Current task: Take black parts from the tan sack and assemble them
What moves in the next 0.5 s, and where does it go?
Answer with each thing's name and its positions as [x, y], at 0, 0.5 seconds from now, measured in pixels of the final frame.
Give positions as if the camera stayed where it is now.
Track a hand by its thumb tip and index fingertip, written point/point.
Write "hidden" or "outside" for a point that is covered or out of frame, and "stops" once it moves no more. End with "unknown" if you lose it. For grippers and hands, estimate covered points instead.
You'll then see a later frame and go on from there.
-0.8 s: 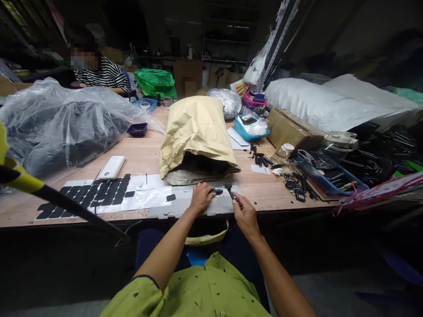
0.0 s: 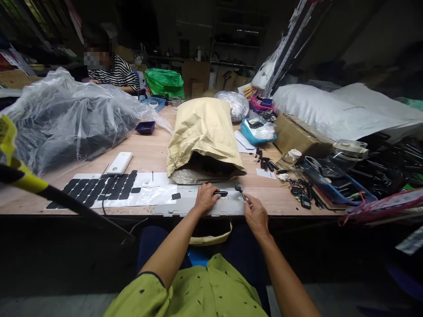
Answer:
slim black plastic part: [221, 193] [222, 206]
small black-headed hammer: [241, 192] [254, 185]
left hand: [219, 195]/[220, 192] [218, 209]/[220, 207]
right hand: [245, 201]/[241, 194] [257, 191]/[255, 187]

